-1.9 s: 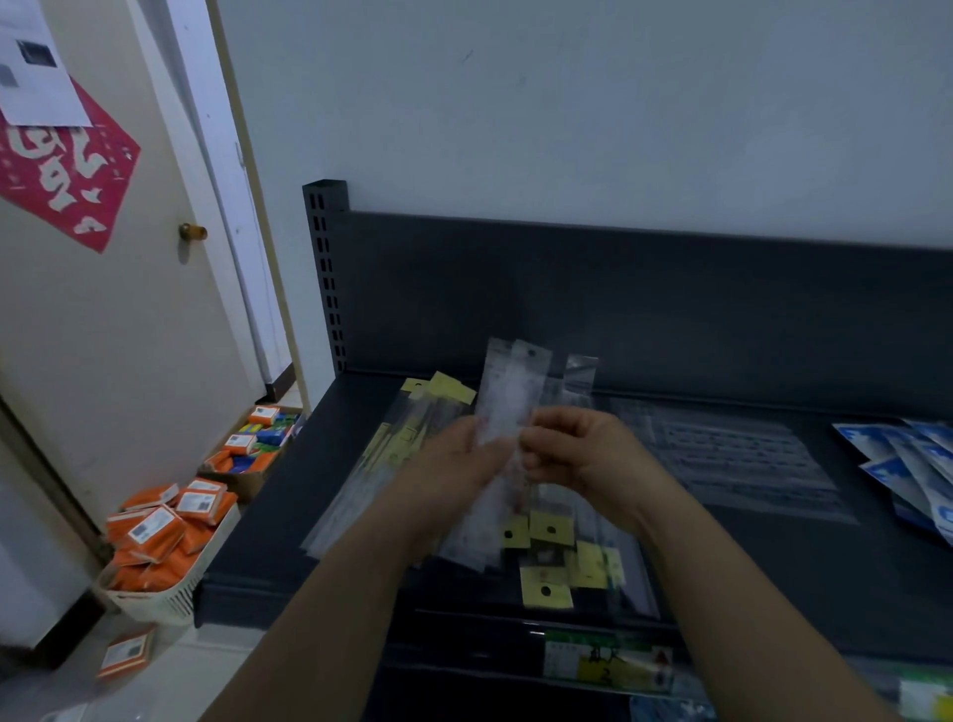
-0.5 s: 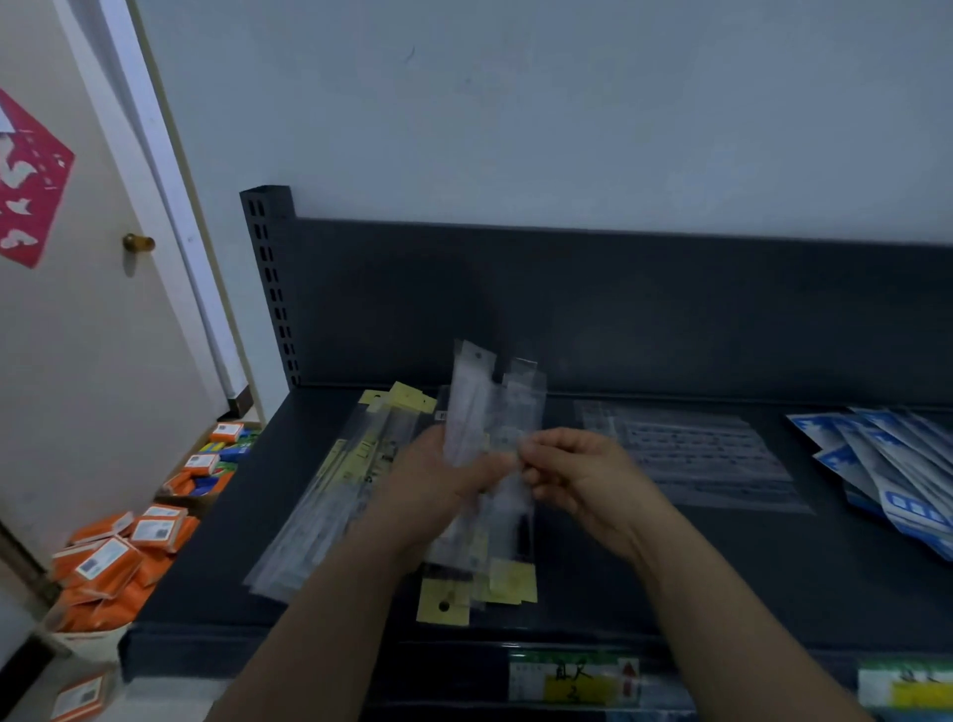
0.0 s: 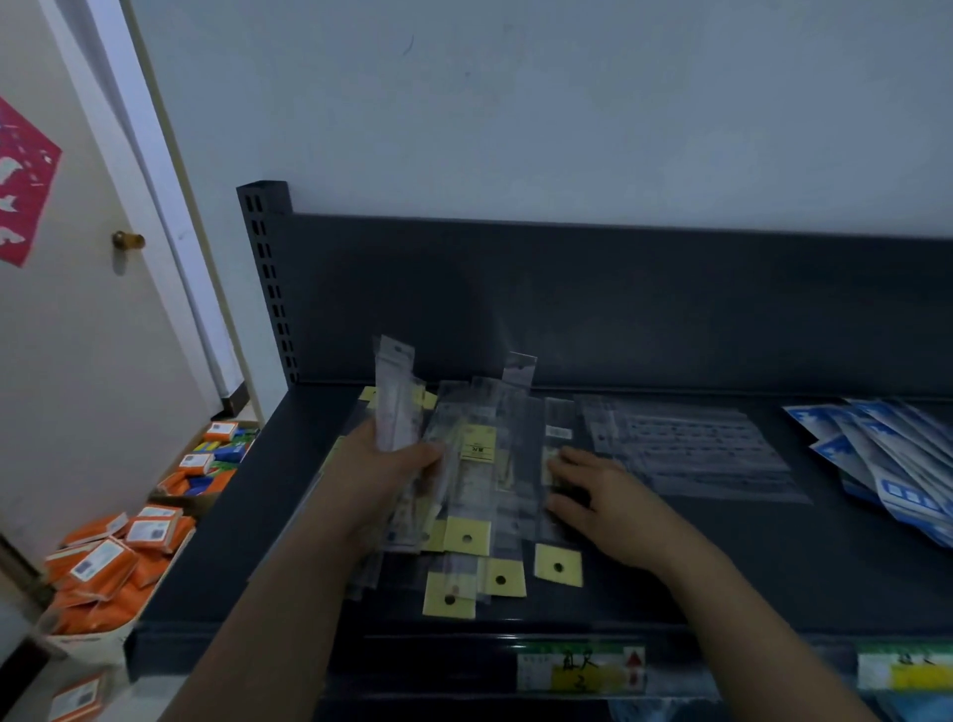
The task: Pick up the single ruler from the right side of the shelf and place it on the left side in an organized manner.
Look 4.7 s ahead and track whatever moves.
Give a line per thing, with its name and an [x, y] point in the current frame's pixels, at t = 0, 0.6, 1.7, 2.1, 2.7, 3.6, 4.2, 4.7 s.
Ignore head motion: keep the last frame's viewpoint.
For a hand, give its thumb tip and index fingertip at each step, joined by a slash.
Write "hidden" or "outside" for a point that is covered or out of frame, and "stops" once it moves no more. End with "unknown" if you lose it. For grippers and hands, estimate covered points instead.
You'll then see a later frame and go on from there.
bunch of clear packaged rulers: [393, 447] [391, 447] [394, 423] [368, 423] [358, 426] [346, 453] [380, 451] [439, 459]
clear packaged ruler: [514, 439] [514, 440] [482, 404] [425, 427] [413, 431] [385, 478] [427, 470] hidden
clear packaged ruler: hidden hidden hidden hidden hidden [469, 465] [521, 450] [453, 463]
ruler with yellow tag: [558, 488] [550, 493] [536, 488] stops
ruler with yellow tag: [506, 499] [506, 499] [506, 499] [503, 496] [535, 493] [536, 501] [534, 493] [534, 493]
left hand: [442, 442]/[429, 438] [428, 437]/[433, 446] [438, 419]/[443, 430] [414, 427]/[424, 431] [408, 427]/[410, 426] [397, 448]/[391, 459] [437, 459]/[445, 454] [478, 450]/[492, 438]
right hand: [545, 490]/[543, 449] [527, 473]/[492, 451] [506, 429]/[502, 448] [508, 464]/[484, 453] [497, 402]/[506, 387] [454, 498]/[502, 458] [532, 419]/[540, 441] [487, 462]/[486, 453]

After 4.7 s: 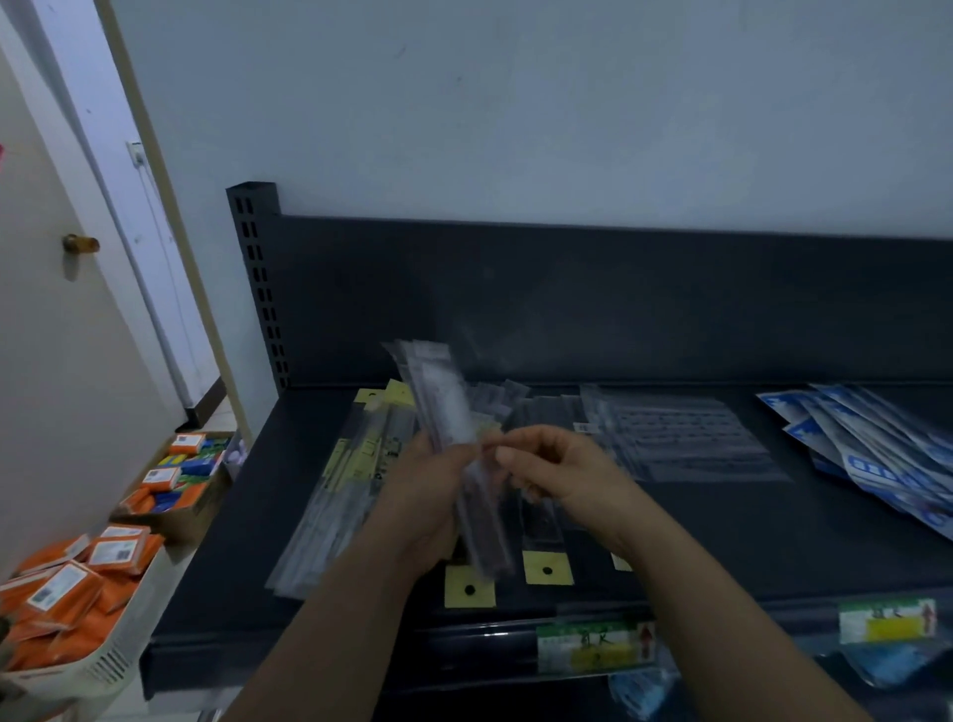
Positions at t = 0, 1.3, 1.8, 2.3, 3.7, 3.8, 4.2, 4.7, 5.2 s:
bunch of clear packaged rulers: [457, 454] [912, 484] [939, 506] outside [736, 488] stops
bunch of yellow-tagged rulers: hidden [500, 461] [500, 461] [500, 461] [470, 433] [476, 442] [509, 382] [446, 382] [402, 370]
left hand: [489, 445]/[500, 433] [683, 488]/[661, 443] [684, 494]/[635, 448] [688, 488]/[650, 450] [464, 439]/[462, 436] [466, 456]/[477, 438] [437, 405]/[423, 370] [450, 376]/[462, 381] [444, 379]/[448, 372]
right hand: [497, 457]/[494, 448] [761, 493]/[735, 442] [798, 500]/[781, 457] [798, 500]/[777, 449] [542, 391]/[574, 364] [558, 370]/[571, 357] [590, 364]/[592, 366] [542, 412]/[543, 413] [502, 423]/[500, 439]

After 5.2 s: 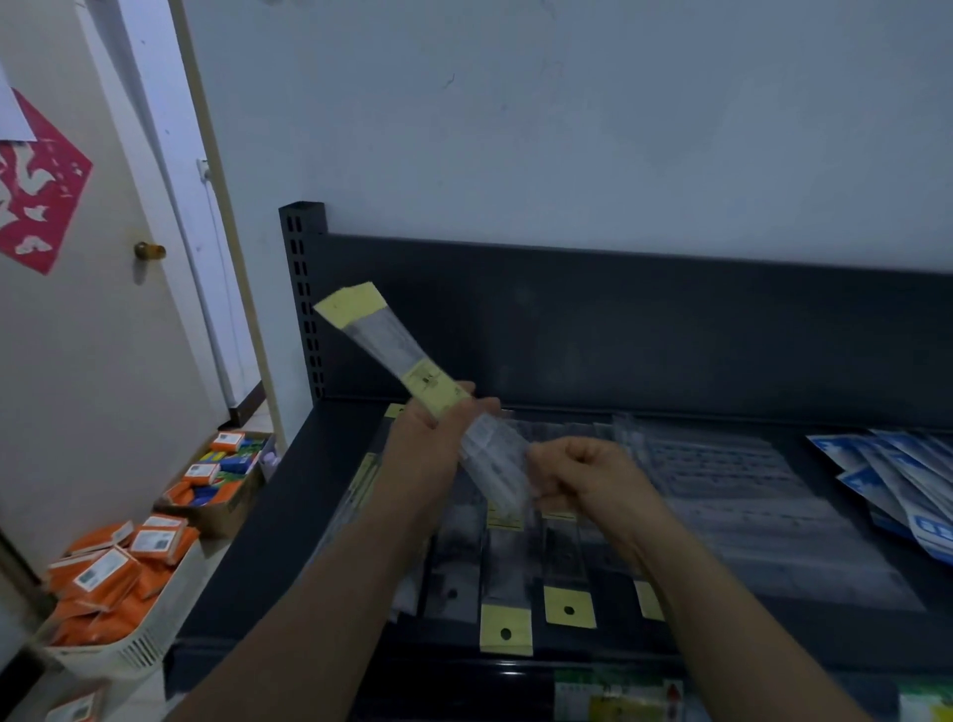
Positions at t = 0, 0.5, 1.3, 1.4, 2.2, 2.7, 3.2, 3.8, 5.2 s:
ruler with yellow tag: [643, 527] [643, 527] [643, 527] [643, 527] [643, 527] [643, 527] [643, 527] [643, 527] [605, 528]
ruler with yellow tag: [506, 530] [504, 523] [542, 479] [551, 472] [577, 487] [569, 459] [473, 482] [465, 492] hidden
bunch of yellow-tagged rulers: [432, 390] [411, 467] [402, 466] [404, 454] [455, 401] [479, 448] [453, 468] [448, 477] [464, 477]
left hand: [473, 402]/[477, 394] [435, 474]/[438, 473] [434, 455]/[442, 464] [439, 440]/[445, 453] [498, 400]/[490, 406] [510, 413]/[518, 455] [474, 479]/[494, 478] [470, 492]/[490, 492] [493, 435]/[501, 450]
right hand: [529, 450]/[526, 466] [502, 507]/[519, 462] [525, 469]/[530, 468] [532, 460]/[530, 458] [566, 474]/[556, 481] [633, 439]/[625, 404] [543, 488]/[539, 419] [554, 490]/[556, 445] [618, 589]/[580, 563]

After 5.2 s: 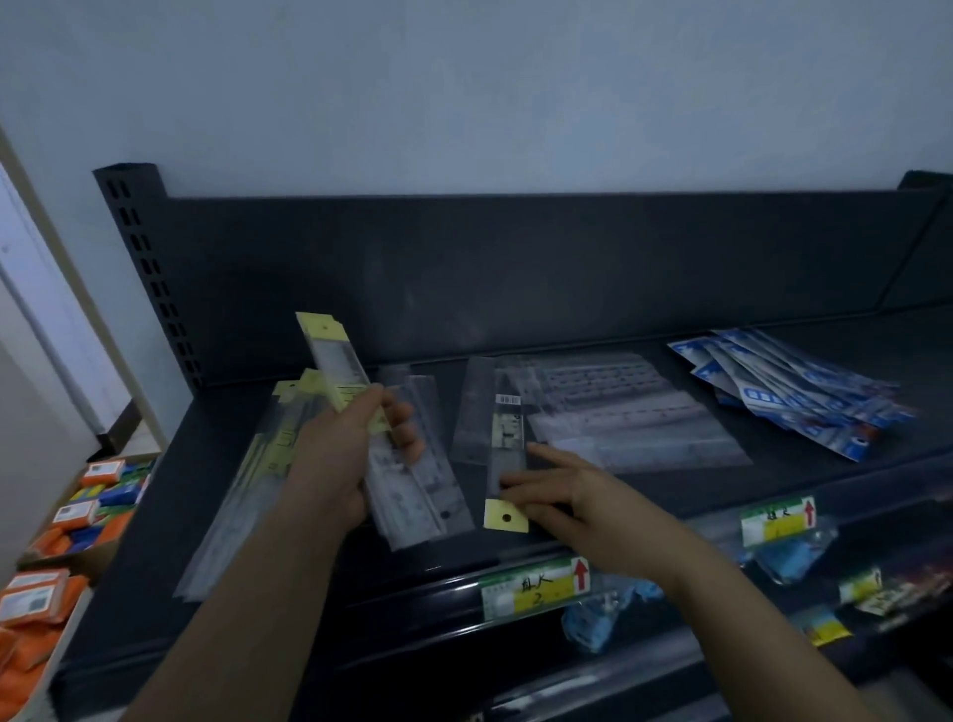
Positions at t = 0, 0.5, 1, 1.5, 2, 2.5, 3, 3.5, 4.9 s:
ruler with yellow tag: [508, 447] [474, 444] [462, 439] [463, 403] [364, 346] [226, 442] [243, 465] [298, 398] hidden
bunch of yellow-tagged rulers: [368, 429] [334, 441] [296, 465] [280, 462] [313, 394] [188, 451] [219, 470] [294, 399] [293, 449]
bunch of rulers in clear sleeves: [454, 432] [454, 432] [454, 432] [454, 432] [454, 432] [453, 455] [475, 445] [449, 407] [435, 448]
left hand: [391, 384]/[401, 396] [368, 401]/[372, 412] [323, 416]/[334, 429] [314, 419]/[316, 425] [381, 370]/[365, 374] [240, 419]/[242, 414] [264, 451]/[287, 436] [293, 337]/[312, 362] [301, 438]/[288, 451]
right hand: [525, 497]/[491, 484] [504, 465]/[474, 430] [476, 461]/[445, 444] [433, 407]/[419, 403] [361, 311]/[360, 305] [444, 436]/[416, 438] [465, 437]/[459, 436] [308, 430]/[308, 438] [414, 460]/[434, 422]

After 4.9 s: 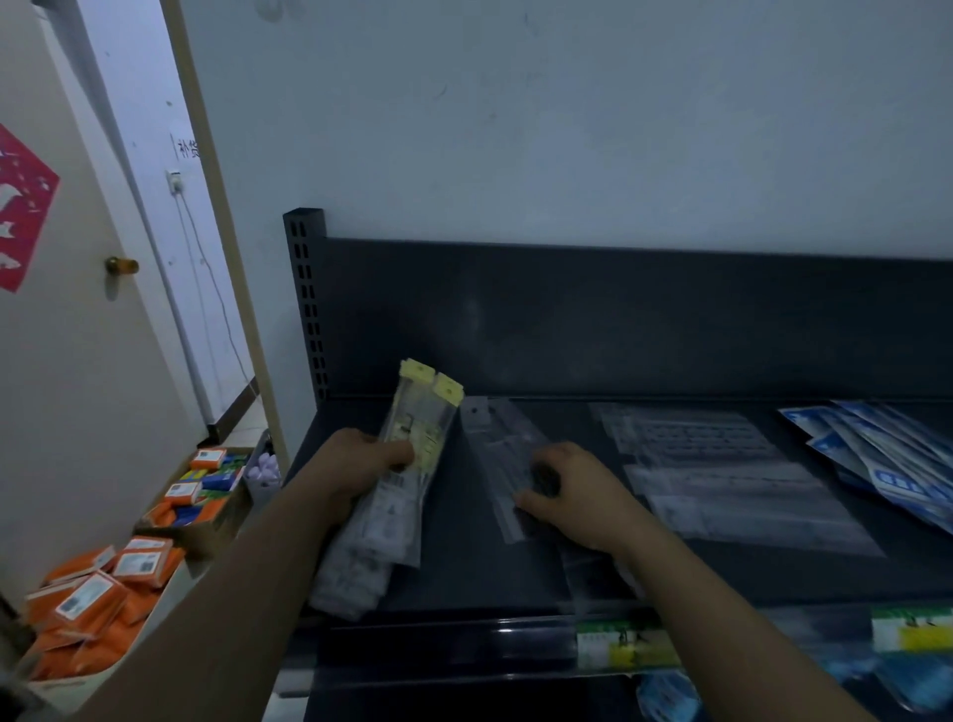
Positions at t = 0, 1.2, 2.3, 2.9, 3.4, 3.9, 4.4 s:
stack of yellow-tagged rulers: [392, 491] [453, 360] [482, 425] [484, 424] [484, 422] [491, 417] [491, 437]
bunch of rulers in clear sleeves: [536, 484] [487, 541] stops
left hand: [414, 455]/[402, 466] [451, 350]/[449, 350] [428, 440]/[410, 413] [431, 433]/[419, 400] [427, 439]/[419, 410] [471, 417]/[461, 383] [486, 456]/[464, 412]
right hand: [512, 492]/[530, 458] [478, 398]/[464, 397] [538, 448]/[542, 413] [538, 445]/[539, 415] [542, 436]/[539, 404] [515, 417]/[515, 389] [514, 449]/[517, 407]

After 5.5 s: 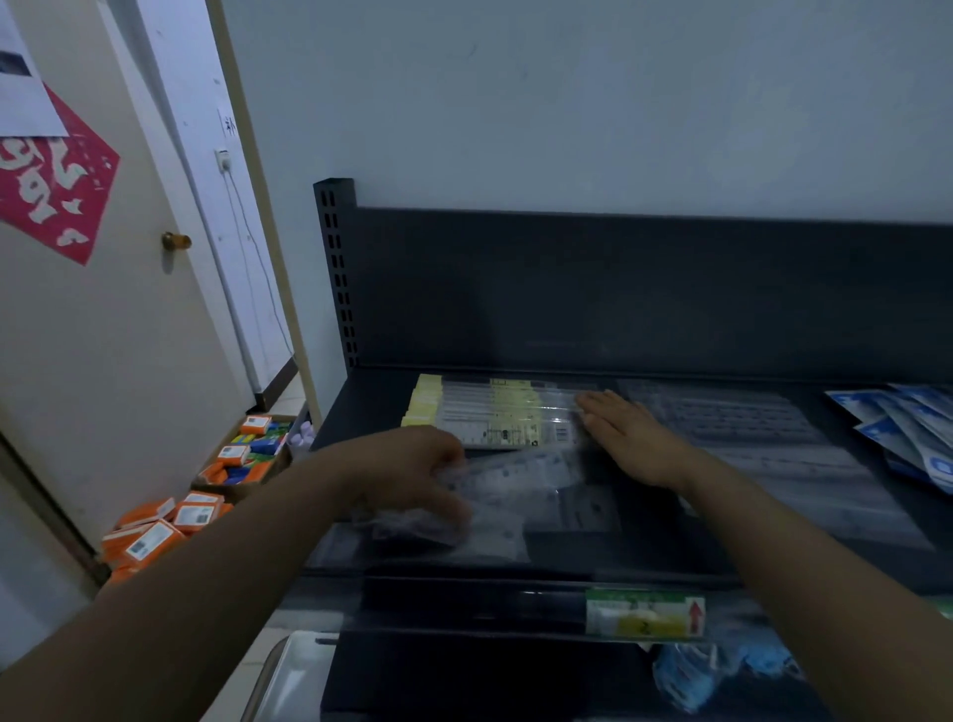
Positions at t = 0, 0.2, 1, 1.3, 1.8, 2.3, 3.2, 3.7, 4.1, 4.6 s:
stack of yellow-tagged rulers: [509, 414] [515, 414] [507, 417] [507, 417] [507, 417] [518, 416] [509, 445] [511, 458] stops
bunch of rulers in clear sleeves: [469, 503] [418, 467] [445, 519] [422, 496] [432, 507] [405, 455] [384, 386] [390, 385] [396, 380] [404, 371]
left hand: [473, 514]/[456, 484] [443, 467]/[430, 455] [441, 530]/[439, 484] [430, 496]/[423, 465] [432, 534]/[437, 479] [421, 470]/[413, 451] [405, 376]/[387, 367] [413, 376]/[396, 370] [422, 369]/[405, 361] [434, 360]/[416, 353]
right hand: [586, 417]/[578, 395] [582, 416]/[574, 394] [507, 539]/[501, 451] [494, 553]/[511, 426] [505, 516]/[526, 413] [584, 435]/[581, 401] [518, 480]/[530, 424] [525, 472]/[543, 419] [532, 431]/[545, 393] [513, 415]/[523, 385]

